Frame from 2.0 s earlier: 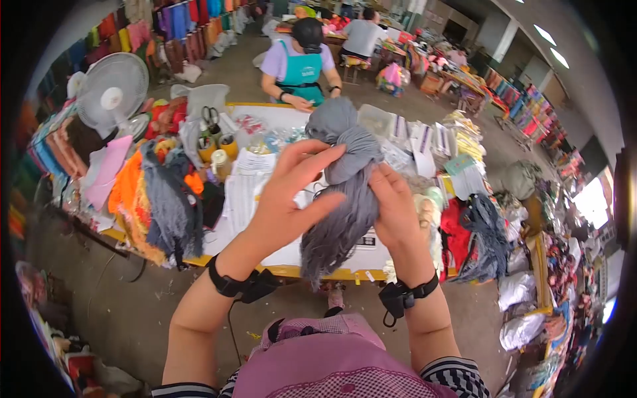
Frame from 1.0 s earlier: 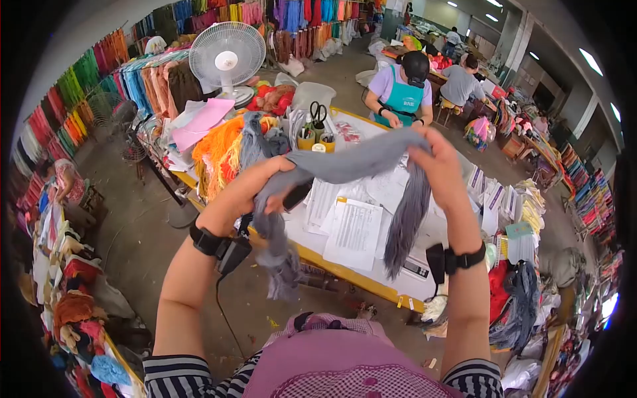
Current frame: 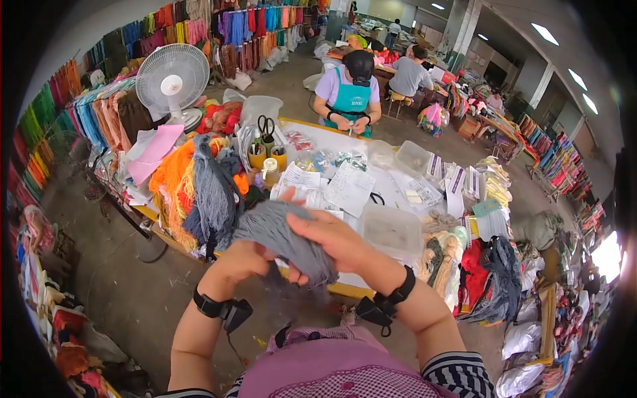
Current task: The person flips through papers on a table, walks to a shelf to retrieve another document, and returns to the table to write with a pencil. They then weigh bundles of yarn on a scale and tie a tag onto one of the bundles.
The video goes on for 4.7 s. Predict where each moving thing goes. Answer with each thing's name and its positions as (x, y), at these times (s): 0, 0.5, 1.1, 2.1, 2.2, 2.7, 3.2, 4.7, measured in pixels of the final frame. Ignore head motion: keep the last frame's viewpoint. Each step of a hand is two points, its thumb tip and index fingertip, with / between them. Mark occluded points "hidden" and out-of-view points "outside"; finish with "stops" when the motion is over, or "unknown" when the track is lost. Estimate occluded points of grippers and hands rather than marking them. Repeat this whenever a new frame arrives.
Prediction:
large gray yarn bundle: (282, 236) (300, 228) (300, 224) (215, 297) (207, 308) (188, 320) (267, 290) (297, 289)
small gray yarn bundle: hidden hidden hidden (486, 197) (490, 201) (502, 196) (496, 223) (445, 269)
left hand: (285, 245)/(305, 217) (285, 198)/(303, 198) (307, 218)/(314, 212) (155, 268)/(156, 275) (149, 273)/(152, 279) (157, 275)/(160, 283) (237, 271)/(237, 279) (280, 275)/(278, 283)
right hand: (290, 223)/(271, 243) (334, 208)/(329, 207) (330, 217)/(324, 219) (526, 153)/(531, 158) (524, 149)/(526, 154) (520, 149)/(517, 153) (554, 185)/(562, 187) (394, 269)/(400, 265)

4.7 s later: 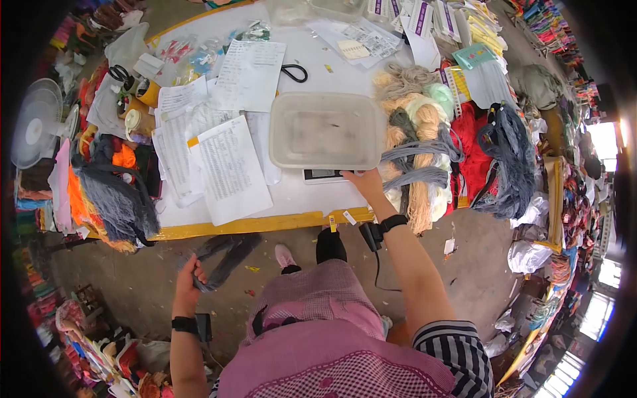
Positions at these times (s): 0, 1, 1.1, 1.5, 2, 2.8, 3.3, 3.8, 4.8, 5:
large gray yarn bundle: (219, 259) (217, 263) (219, 262) (215, 264) (215, 266) (211, 287) (216, 272) (229, 268) (218, 269) (217, 269)
small gray yarn bundle: (420, 162) (420, 162) (420, 162) (420, 162) (427, 160) (543, 150) (497, 175) (413, 177) (448, 196) (470, 199)
left hand: (193, 255)/(195, 265) (193, 261)/(197, 271) (194, 261)/(198, 271) (193, 260)/(197, 270) (191, 260)/(195, 269) (190, 270)/(195, 278) (199, 263)/(202, 273) (208, 269)/(211, 279) (202, 261)/(205, 269) (201, 258)/(207, 264)
right hand: (343, 174)/(353, 163) (355, 177)/(363, 168) (363, 168)/(369, 168) (374, 153)/(377, 164) (430, 184)/(439, 176) unknown

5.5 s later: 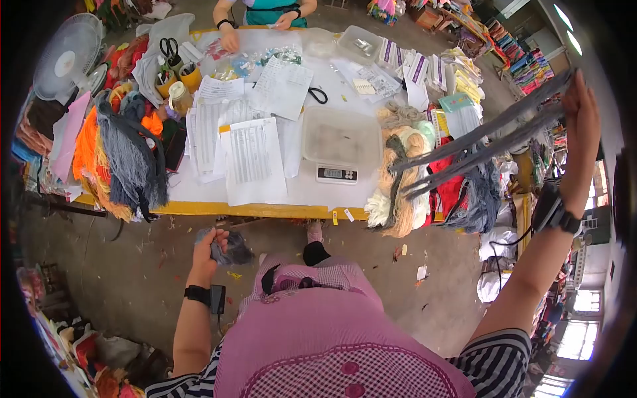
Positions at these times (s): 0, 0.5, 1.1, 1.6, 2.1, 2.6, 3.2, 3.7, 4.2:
large gray yarn bundle: (229, 248) (224, 251) (221, 256) (226, 241) (227, 239) (222, 242) (231, 227) (234, 228) (247, 217)
small gray yarn bundle: (493, 137) (457, 79) (421, 47) (408, 31) (363, 62) (349, 108) (334, 139) stops
left hand: (214, 228)/(221, 230) (206, 242)/(213, 242) (206, 242)/(212, 244) (202, 229)/(212, 225) (207, 234)/(218, 240) (211, 232)/(221, 238) (220, 218)/(233, 222) (235, 218)/(249, 222) (240, 198)/(265, 183)

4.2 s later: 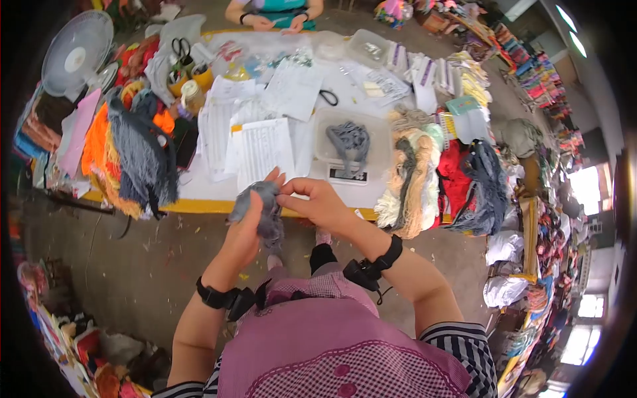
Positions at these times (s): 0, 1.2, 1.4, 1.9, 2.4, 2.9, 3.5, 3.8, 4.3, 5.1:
large gray yarn bundle: (263, 211) (227, 243) (214, 263) (189, 319) (195, 288) (208, 271) (223, 260) (217, 259) (226, 249) (228, 216)
thin gray yarn strands: hidden (383, 78) (365, 101) (420, 71) (424, 54) (392, 73) (417, 52) (385, 83) hidden hidden
left hand: (257, 190)/(281, 178) (175, 260)/(175, 265) (170, 283)/(171, 287) (161, 300)/(165, 303) (159, 300)/(162, 302) (183, 264)/(186, 269) (197, 258)/(200, 264) (197, 256)/(200, 262) (208, 245)/(211, 252) (228, 202)/(247, 199)
right hand: (283, 197)/(279, 200) outside outside outside outside (424, 16)/(416, 17) outside (406, 34)/(408, 33) (349, 177)/(356, 158) (352, 190)/(358, 174)

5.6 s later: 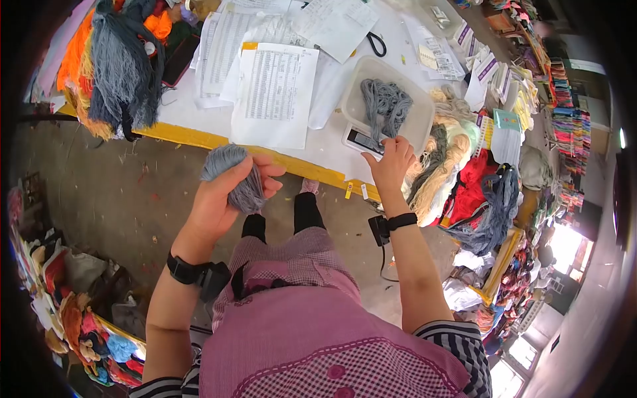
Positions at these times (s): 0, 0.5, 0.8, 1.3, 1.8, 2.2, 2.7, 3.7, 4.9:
large gray yarn bundle: (234, 176) (286, 150) (312, 149) (334, 140) (336, 136) (190, 176) (94, 238) (204, 206) (268, 179)
small gray yarn bundle: (384, 105) (384, 108) (378, 115) (383, 113) (385, 114) (407, 114) (466, 125) (243, 199) hidden
left hand: (245, 158)/(267, 160) (314, 145)/(324, 150) (356, 143)/(362, 148) (367, 138)/(370, 139) (364, 135)/(368, 137) (129, 177)/(134, 180) (66, 226)/(69, 203) (240, 262)/(239, 182) (295, 195)/(297, 156)
right hand: (367, 155)/(385, 142) (373, 151)/(378, 143) (374, 152)/(363, 150) (380, 148)/(372, 142) (395, 140)/(389, 135) (495, 106)/(491, 108) (536, 93)/(531, 97) (217, 238)/(220, 227) (348, 189)/(345, 193)

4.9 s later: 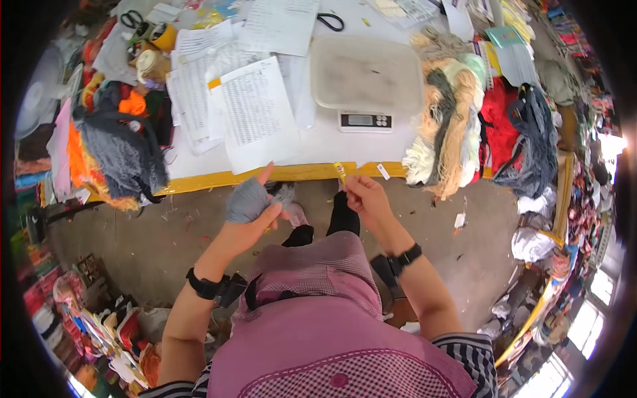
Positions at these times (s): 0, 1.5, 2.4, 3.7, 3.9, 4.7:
large gray yarn bundle: (249, 202) (105, 289) (131, 257) hidden hidden (85, 263)
small gray yarn bundle: hidden hidden (599, 236) (142, 297) (88, 315) (80, 231)
small yellow tag: (340, 173) (135, 312) hidden hidden hidden hidden
left hand: (279, 207)/(271, 169) (146, 304)/(138, 301) (76, 237)/(88, 239) (160, 315)/(176, 288) (77, 351)/(62, 310) (85, 254)/(83, 239)
right hand: (350, 178)/(349, 184) (150, 296)/(159, 283) unknown

